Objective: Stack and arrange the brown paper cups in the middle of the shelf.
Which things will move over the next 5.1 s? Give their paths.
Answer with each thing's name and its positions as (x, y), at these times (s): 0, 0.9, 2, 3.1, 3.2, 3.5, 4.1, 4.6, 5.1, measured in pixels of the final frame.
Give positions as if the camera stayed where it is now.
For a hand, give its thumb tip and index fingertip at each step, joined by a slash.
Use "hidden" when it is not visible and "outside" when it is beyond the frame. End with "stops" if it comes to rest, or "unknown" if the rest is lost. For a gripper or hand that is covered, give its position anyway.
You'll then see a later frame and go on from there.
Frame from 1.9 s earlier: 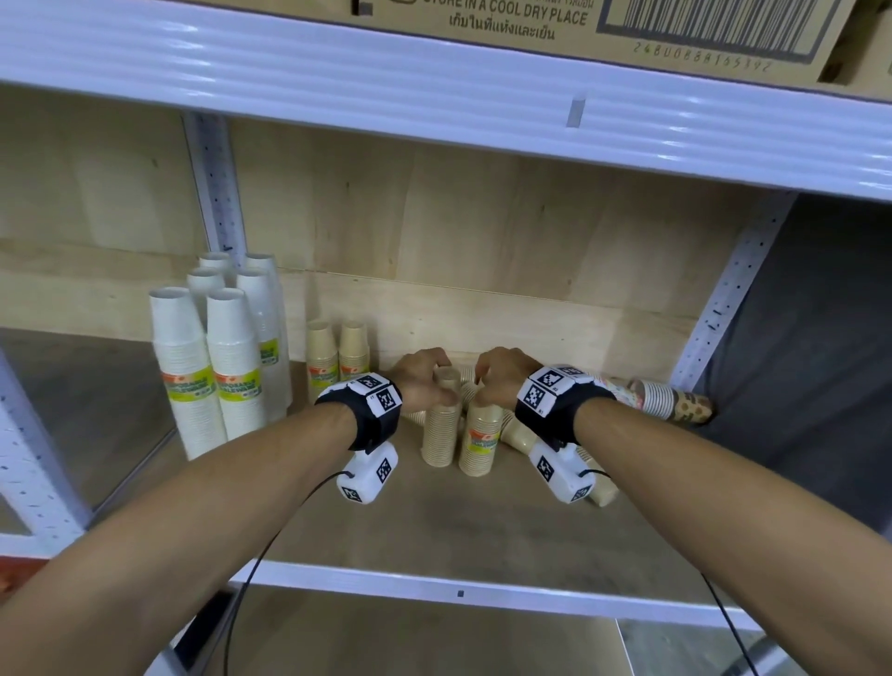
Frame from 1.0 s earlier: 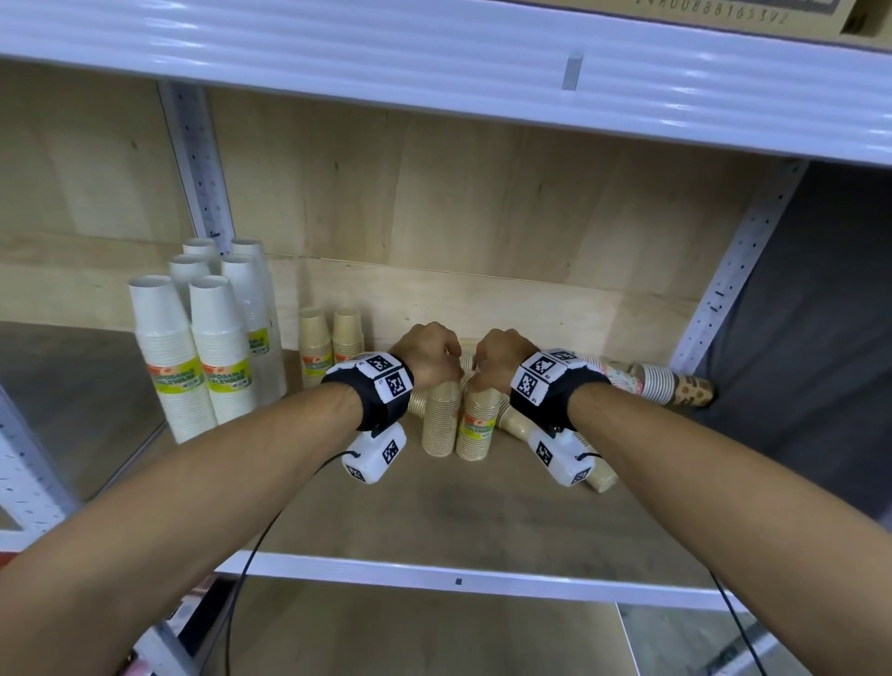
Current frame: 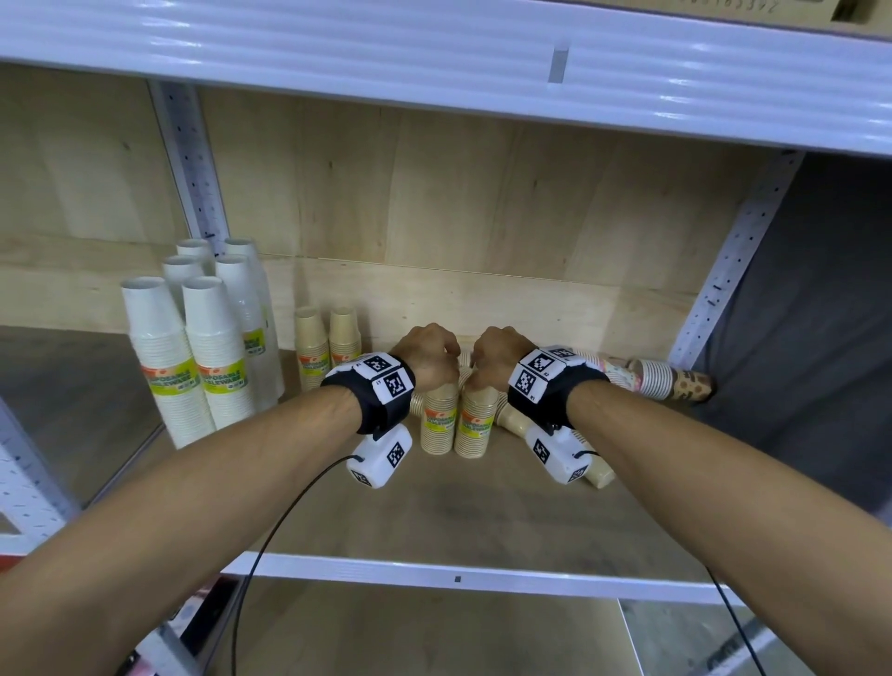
brown paper cup stack: (438, 417) (340, 393) (312, 382) (309, 354) stops
brown paper cup stack: (475, 420) (377, 397) (339, 372) (342, 349) (343, 346) stops
brown paper cup stack: (413, 404) (413, 404) (413, 404) (413, 404) (413, 404) (426, 403) (425, 391) (423, 389) (444, 364)
brown paper cup stack: (514, 421) (514, 421) (514, 421) (514, 421) (514, 421) (489, 395) (485, 393) (484, 394) (487, 387)
left hand: (457, 371)/(460, 355) (349, 345)/(348, 336) (304, 332)/(310, 329) (418, 362)/(421, 335) (428, 376)/(433, 348) (438, 405)/(448, 373) (439, 421)/(450, 393) (437, 423)/(452, 405) (451, 378)/(451, 364)
right hand: (467, 385)/(479, 364) (377, 367)/(401, 353) (336, 352)/(340, 336) (464, 352)/(466, 327) (483, 361)/(487, 340) (495, 403)/(501, 395) (498, 414)/(506, 392) (496, 422)/(508, 390) (514, 391)/(520, 378)

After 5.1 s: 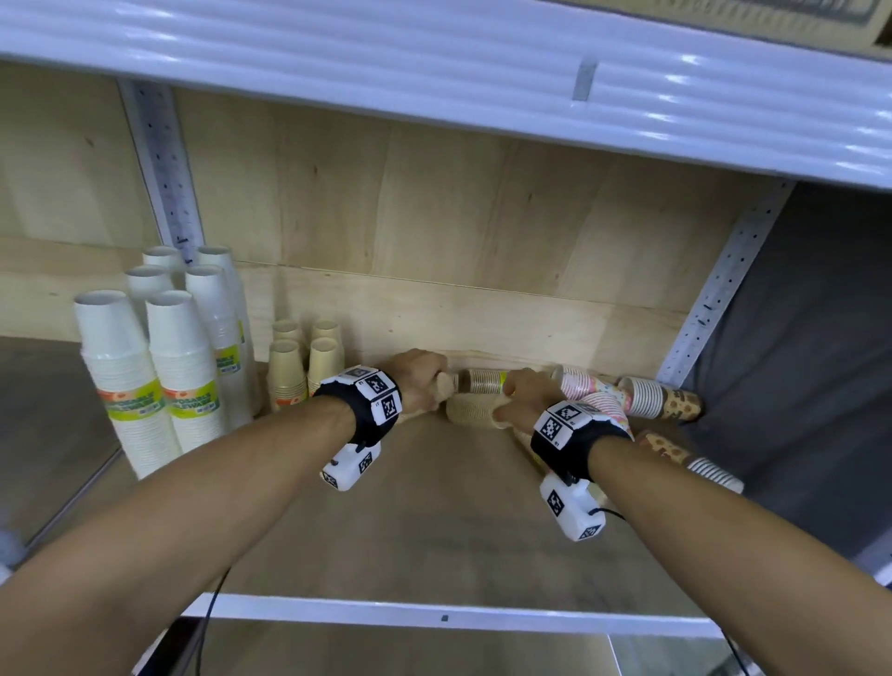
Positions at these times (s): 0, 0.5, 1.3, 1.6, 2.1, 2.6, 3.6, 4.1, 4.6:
brown paper cup stack: (435, 390) (435, 432) (441, 438) (441, 436) (444, 436) (446, 433) (442, 430) (368, 432) (296, 432)
brown paper cup stack: (478, 410) (476, 430) (479, 437) (479, 436) (481, 435) (484, 434) (481, 431) (429, 434) (352, 434)
left hand: (440, 399)/(440, 383) (449, 394)/(448, 366) (469, 389)/(458, 363) (463, 387)/(463, 370) (467, 385)/(463, 366) (471, 380)/(463, 355) (458, 382)/(462, 366) (376, 379)/(385, 371) (299, 383)/(303, 370)
right hand: (505, 413)/(511, 398) (482, 399)/(478, 378) (471, 395)/(485, 381) (482, 392)/(487, 379) (489, 380)/(492, 366) (481, 393)/(486, 362) (485, 386)/(489, 373) (423, 389)/(432, 377) (340, 399)/(350, 380)

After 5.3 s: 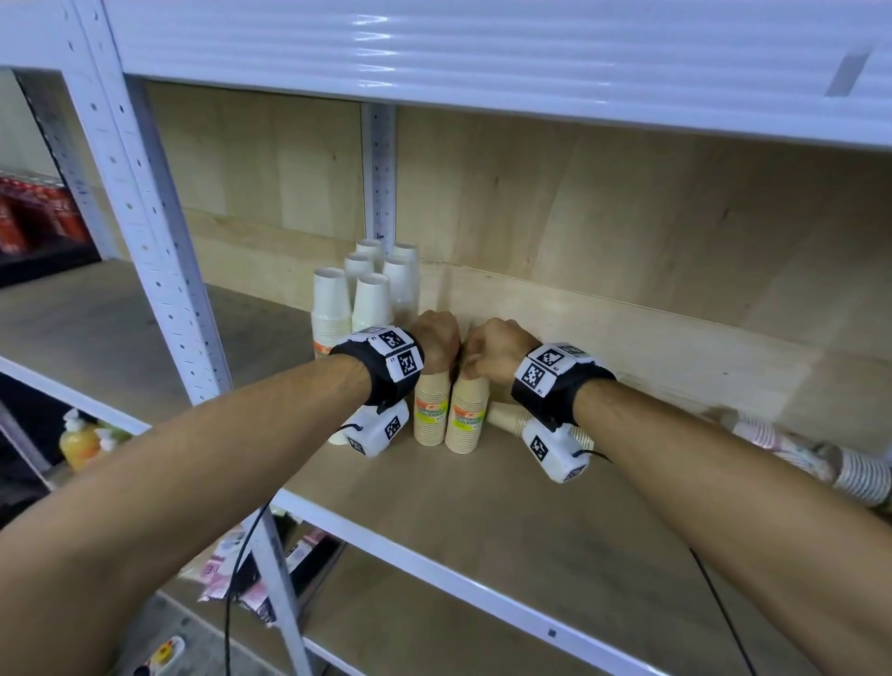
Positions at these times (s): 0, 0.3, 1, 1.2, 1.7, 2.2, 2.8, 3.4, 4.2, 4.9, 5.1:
brown paper cup stack: (431, 407) (429, 402) (453, 376) stops
brown paper cup stack: (467, 413) (464, 408) (485, 374) stops
brown paper cup stack: (510, 420) (510, 420) (510, 420) (510, 420) (566, 428) (566, 426) (586, 434) (598, 443) (628, 464) (623, 464) (619, 462)
brown paper cup stack: (729, 533) (729, 533) (729, 533) (729, 533) (709, 509) (703, 508) (697, 494) (681, 472) (659, 479) stops
left hand: (447, 346)/(451, 343) (447, 341)/(454, 340) (530, 363)/(544, 341) (550, 399)/(558, 372) (549, 441)/(541, 404) (536, 432)/(545, 423) (554, 442)/(554, 425) (591, 416)/(602, 395) (652, 410)/(646, 389) (649, 407)/(656, 390) (642, 404)/(649, 384)
right hand: (463, 375)/(471, 366) (466, 364)/(477, 347) (578, 373)/(587, 352) (626, 402)/(637, 384) (681, 476)/(698, 457) (702, 541)/(722, 489) (698, 519)/(713, 481) (703, 448)/(699, 424) (669, 428)/(676, 409) stops

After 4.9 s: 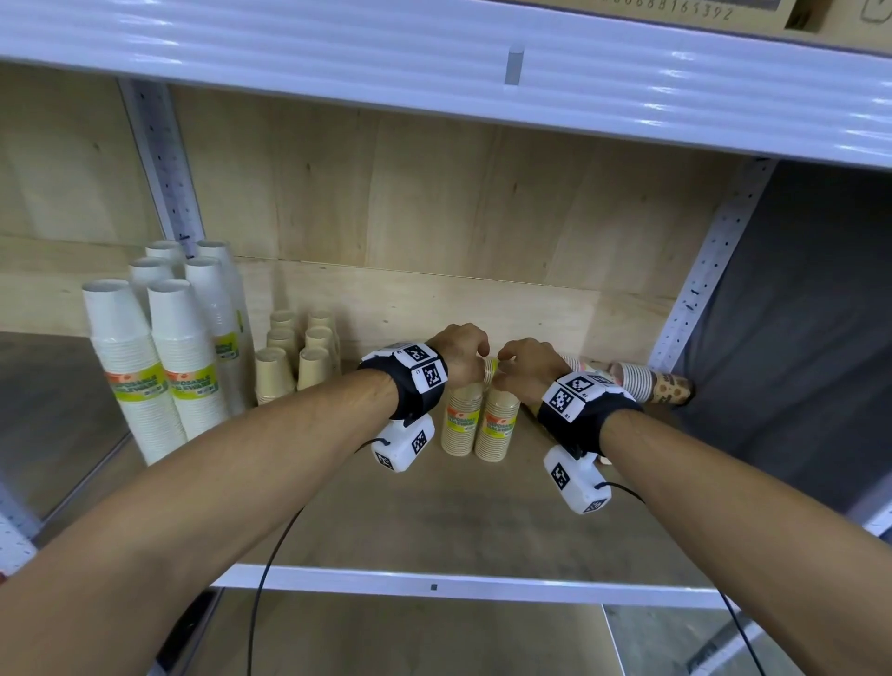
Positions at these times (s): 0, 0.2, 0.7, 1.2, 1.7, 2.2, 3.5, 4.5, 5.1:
brown paper cup stack: (461, 418) (459, 417) (369, 428) (260, 439) (262, 442) (259, 441) (268, 403) stops
brown paper cup stack: (496, 424) (495, 422) (441, 427) (317, 437) (304, 445) (304, 442) (312, 394) stops
brown paper cup stack: (492, 367) (492, 367) (492, 367) (492, 367) (492, 367) (492, 367) (492, 367) (510, 367) (510, 367)
brown paper cup stack: (523, 386) (523, 386) (523, 386) (523, 386) (523, 386) (523, 386) (523, 386) (547, 380) (548, 377)
left hand: (481, 364)/(485, 348) (474, 363)/(479, 344) (378, 376)/(379, 369) (269, 392)/(263, 381) (269, 394)/(272, 376) (267, 377)/(279, 363) (486, 360)/(493, 337) (496, 382)/(491, 362) (487, 390)/(490, 360)
right hand: (498, 376)/(503, 368) (496, 377)/(500, 366) (425, 381)/(438, 369) (305, 402)/(316, 379) (291, 407)/(304, 386) (287, 397)/(302, 376) (547, 376)/(559, 361) (547, 435)/(560, 407) (548, 432)/(561, 404)

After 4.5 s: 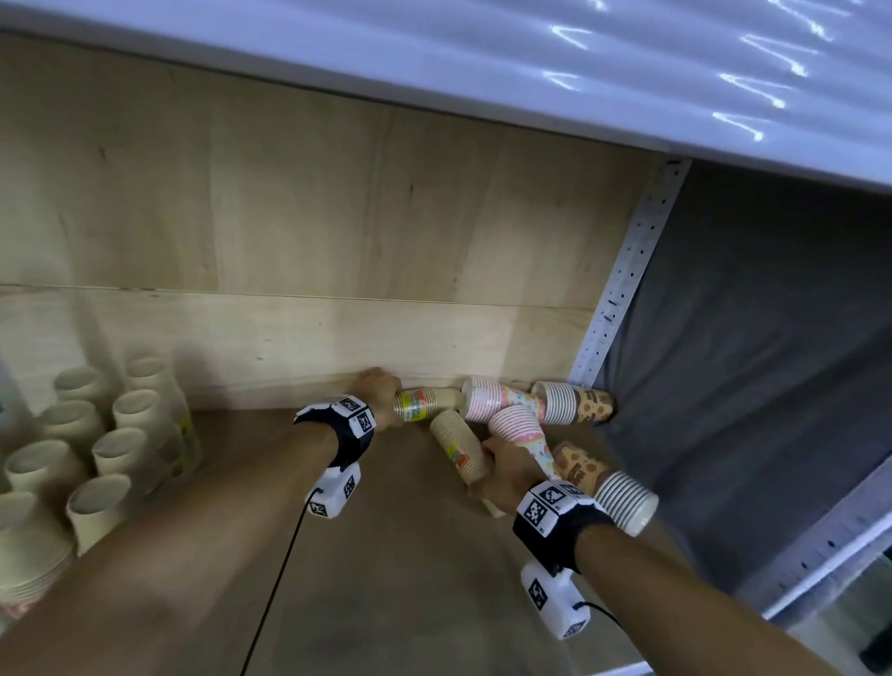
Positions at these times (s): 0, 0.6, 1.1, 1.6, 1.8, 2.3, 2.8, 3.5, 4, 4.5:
brown paper cup stack: (422, 404) (422, 404) (410, 397) (431, 435) (436, 456) (433, 475) (430, 494) (432, 494) (383, 522) (213, 611)
brown paper cup stack: (464, 454) (465, 453) (458, 443) (470, 462) (475, 480) (476, 494) (476, 500) (479, 504) (439, 526) (312, 601)
left hand: (407, 423)/(400, 397) (397, 435)/(399, 395) (396, 444)/(397, 393) (425, 483)/(426, 426) (439, 507)/(442, 441) (442, 502)/(439, 441) (448, 445)/(458, 413) (460, 439)/(463, 417) (405, 459)/(412, 431) (221, 522)/(238, 499)
right hand: (470, 486)/(482, 445) (470, 483)/(483, 442) (479, 442)/(482, 416) (474, 429)/(477, 400) (480, 443)/(482, 408) (478, 450)/(476, 421) (476, 447)/(486, 432) (481, 449)/(476, 433) (435, 468)/(440, 451) (296, 525)/(307, 504)

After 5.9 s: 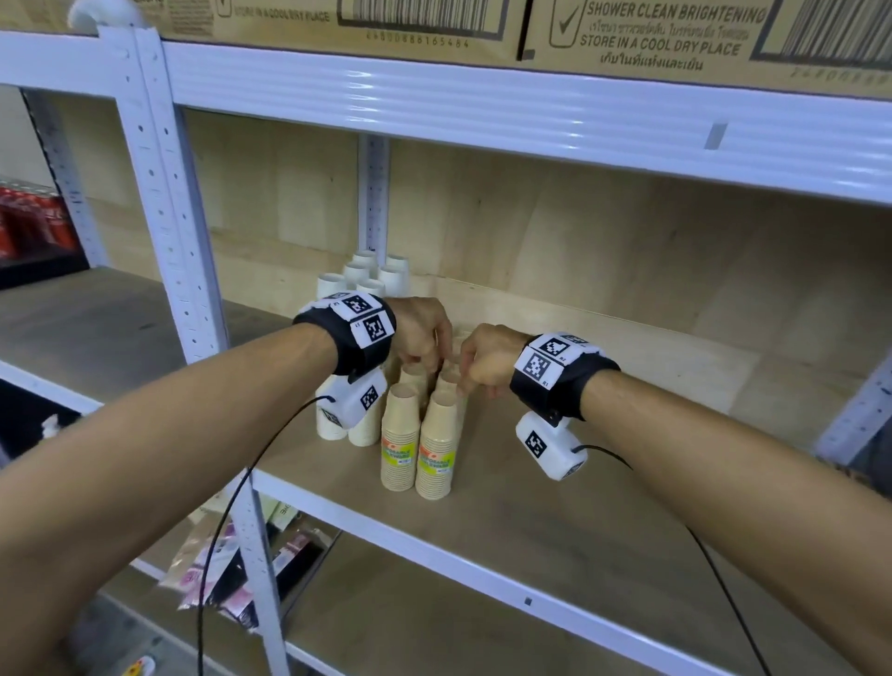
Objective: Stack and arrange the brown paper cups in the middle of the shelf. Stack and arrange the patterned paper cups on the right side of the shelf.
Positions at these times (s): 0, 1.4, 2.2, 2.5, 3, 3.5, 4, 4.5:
pink patterned cup stack: hidden (723, 483) (729, 493) (730, 491) (707, 456) (613, 408) (533, 414) (518, 416)
brown giraffe-patterned cup stack: hidden (825, 552) (811, 556) (809, 554) (800, 510) (684, 430) (574, 430) (553, 429)
left hand: (428, 365)/(444, 359) (706, 488)/(744, 462) (692, 510)/(736, 492) (696, 514)/(738, 496) (713, 486)/(728, 446) (611, 413)/(622, 379) (531, 406)/(540, 381) (519, 409)/(525, 387)
right hand: (455, 391)/(465, 377) (795, 514)/(833, 510) (786, 551)/(838, 526) (786, 552)/(837, 526) (783, 522)/(814, 496) (657, 439)/(693, 415) (558, 447)/(582, 409) (537, 455)/(552, 415)

